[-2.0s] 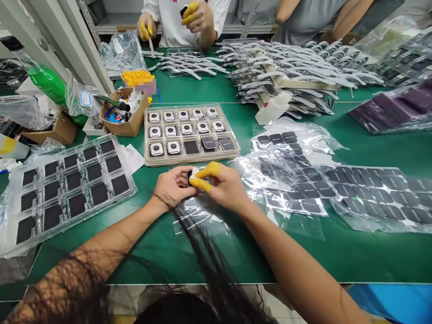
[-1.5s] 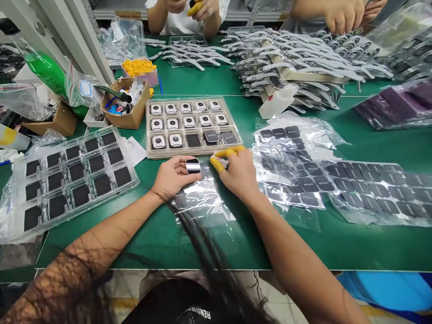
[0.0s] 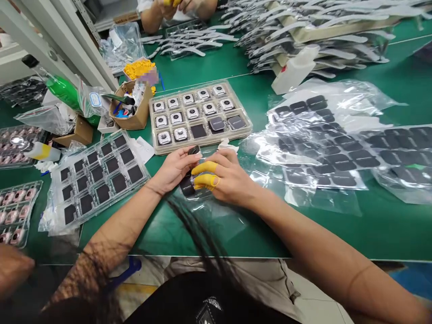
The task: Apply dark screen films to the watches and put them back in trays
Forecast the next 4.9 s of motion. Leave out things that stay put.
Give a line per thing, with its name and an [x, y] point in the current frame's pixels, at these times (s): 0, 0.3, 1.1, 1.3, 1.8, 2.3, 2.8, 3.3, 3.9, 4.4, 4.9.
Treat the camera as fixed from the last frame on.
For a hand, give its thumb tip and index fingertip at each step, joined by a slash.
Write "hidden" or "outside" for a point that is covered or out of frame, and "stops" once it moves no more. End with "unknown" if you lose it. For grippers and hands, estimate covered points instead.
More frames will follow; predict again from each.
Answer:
square smartwatch body: [194, 150] [195, 151] [204, 160] [204, 163] [208, 164] [207, 164] [204, 164] [207, 167] [208, 167] [206, 162] [215, 157]
dark screen film: hidden [188, 185] [218, 167] [213, 161] [216, 163] [214, 163] [208, 161] [207, 166] [207, 166] [206, 161] [215, 157]
left hand: [207, 156]/[196, 149] [205, 156]/[197, 148] [214, 174]/[208, 155] [212, 177]/[209, 156] [219, 181]/[210, 159] [217, 181]/[210, 158] [215, 177]/[206, 159] [210, 179]/[207, 161] [208, 179]/[207, 161] [213, 178]/[205, 159] [218, 178]/[207, 153]
right hand: [198, 178]/[189, 185] [194, 177]/[189, 179] [209, 163]/[218, 164] [205, 155]/[215, 153] [208, 156]/[218, 155] [208, 162]/[219, 156] [200, 158]/[217, 156] [197, 160]/[211, 160] [196, 162]/[211, 161] [210, 175]/[203, 167] [199, 152]/[209, 140]

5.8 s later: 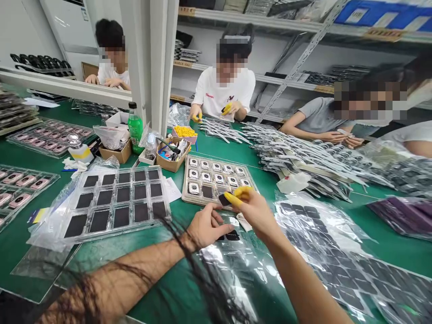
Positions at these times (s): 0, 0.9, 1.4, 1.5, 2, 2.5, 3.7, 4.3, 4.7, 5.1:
square smartwatch body: [194, 188] [230, 220] [226, 225] [225, 221] [226, 221] [222, 221] [221, 209] stops
small white wiping cloth: [244, 221] [244, 221] [244, 221] [244, 221] [247, 221] [222, 220] [247, 217] hidden hidden hidden
left hand: [238, 239]/[224, 215] [237, 237]/[226, 215] [233, 238]/[228, 217] [234, 236]/[227, 216] [236, 239]/[226, 216] [239, 245]/[225, 221] [244, 226]/[216, 204] [234, 220]/[213, 204] stops
right hand: [216, 195]/[228, 199] [228, 215]/[231, 215] [230, 216]/[233, 217] [251, 210]/[254, 209] [240, 220]/[241, 220] [226, 219]/[225, 220] [228, 223]/[226, 224] [224, 224]/[224, 219] [228, 222]/[224, 221] [232, 219]/[226, 224]

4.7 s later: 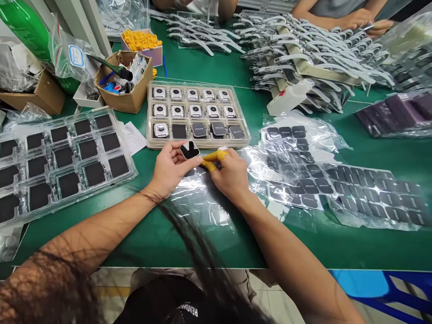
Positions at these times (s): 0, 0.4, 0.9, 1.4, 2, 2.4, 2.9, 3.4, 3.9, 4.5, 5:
square smartwatch body: [190, 150] [190, 151] [188, 150] [191, 154] [204, 168] [203, 168] [202, 167] [203, 167] [217, 156] [195, 141] [180, 131]
square smartwatch body: [161, 131] [161, 131] [161, 131] [161, 131] [161, 131] [161, 131] [161, 131] [161, 131] [161, 131] [156, 134] [179, 137]
dark screen film: hidden hidden [202, 164] [236, 146] [206, 168] [204, 168] [202, 167] [203, 167] [217, 156] [195, 141] [180, 130]
left hand: [211, 162]/[185, 146] [209, 161]/[185, 146] [204, 158]/[183, 146] [208, 165]/[188, 149] [209, 181]/[208, 161] [209, 182]/[207, 162] [208, 182]/[205, 161] [210, 182]/[206, 162] [215, 182]/[205, 153] [210, 182]/[204, 171] [216, 181]/[207, 151]
right hand: [204, 161]/[200, 161] [209, 158]/[203, 164] [207, 162]/[201, 170] [226, 141]/[229, 147] [200, 164]/[207, 162] [199, 164]/[208, 162] [196, 169]/[209, 150] [196, 155]/[206, 150] [206, 149]/[214, 144] [159, 135]/[165, 135] [177, 132]/[191, 134]

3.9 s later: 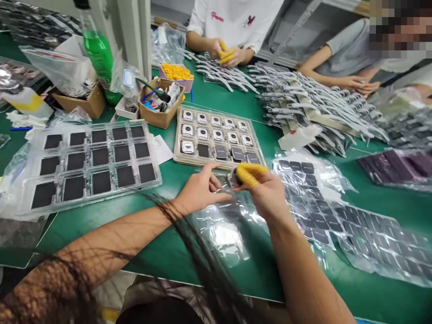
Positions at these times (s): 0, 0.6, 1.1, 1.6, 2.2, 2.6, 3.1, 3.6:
square smartwatch body: [238, 176] [219, 160] [205, 148] stops
square smartwatch body: [188, 148] [184, 146] [215, 154] [231, 183] [228, 173] [230, 176] [234, 177] [223, 163]
small white wiping cloth: [236, 175] [236, 175] [236, 175] [236, 175] [236, 175] [238, 177] [224, 165] [246, 175]
dark screen film: [238, 176] [219, 159] [205, 147] stops
left hand: [233, 201]/[225, 171] [227, 200]/[222, 188] [234, 199]/[226, 170] [230, 201]/[222, 169] [228, 189]/[216, 169] [228, 193]/[220, 173] [235, 199]/[223, 174] [235, 179]/[216, 158]
right hand: [231, 168]/[236, 165] [182, 148]/[187, 149] [208, 149]/[218, 152] [221, 180]/[222, 176] [234, 192]/[240, 192] [228, 176]/[230, 180] [231, 171]/[228, 171] [256, 174]/[251, 163]

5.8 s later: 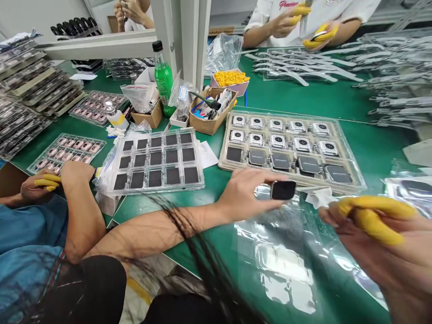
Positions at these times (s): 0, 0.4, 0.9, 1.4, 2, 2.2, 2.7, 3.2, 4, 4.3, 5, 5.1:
square smartwatch body: [283, 190] [277, 192] [282, 196] [275, 198] [274, 199] [274, 200] [276, 199] [276, 201] [275, 202] [282, 202] [303, 180] [258, 153]
dark screen film: hidden [298, 203] [308, 206] [289, 201] [284, 200] [283, 201] [280, 200] [280, 202] [278, 202] [283, 201] [303, 180] [258, 153]
left hand: [296, 199]/[286, 188] [304, 209]/[285, 191] [293, 225]/[286, 195] [267, 212]/[279, 190] [267, 213]/[279, 193] [267, 213]/[279, 193] [269, 214]/[280, 193] [269, 214]/[281, 194] [270, 215]/[282, 194] [280, 220]/[289, 201] [285, 217]/[291, 196] [280, 213]/[286, 203]

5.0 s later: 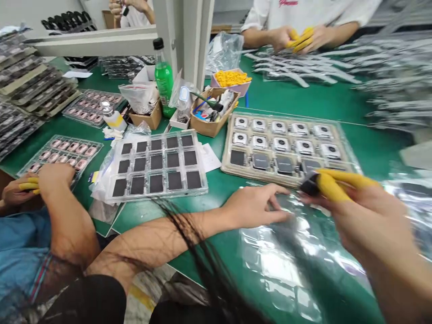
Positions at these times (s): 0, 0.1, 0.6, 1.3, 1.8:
square smartwatch body: [311, 184] [263, 156] [238, 154] stops
square smartwatch body: [240, 139] [240, 139] [238, 134] [282, 200] [283, 192]
dark screen film: [311, 184] [263, 156] [238, 154] stops
left hand: [290, 221]/[296, 200] [285, 216]/[291, 207] [283, 216]/[286, 204] [291, 227]/[290, 193] [295, 212]/[280, 185]
right hand: [295, 162]/[299, 172] [256, 144]/[262, 152] [240, 137]/[242, 134] [280, 194]/[280, 198] [306, 195]/[309, 199]

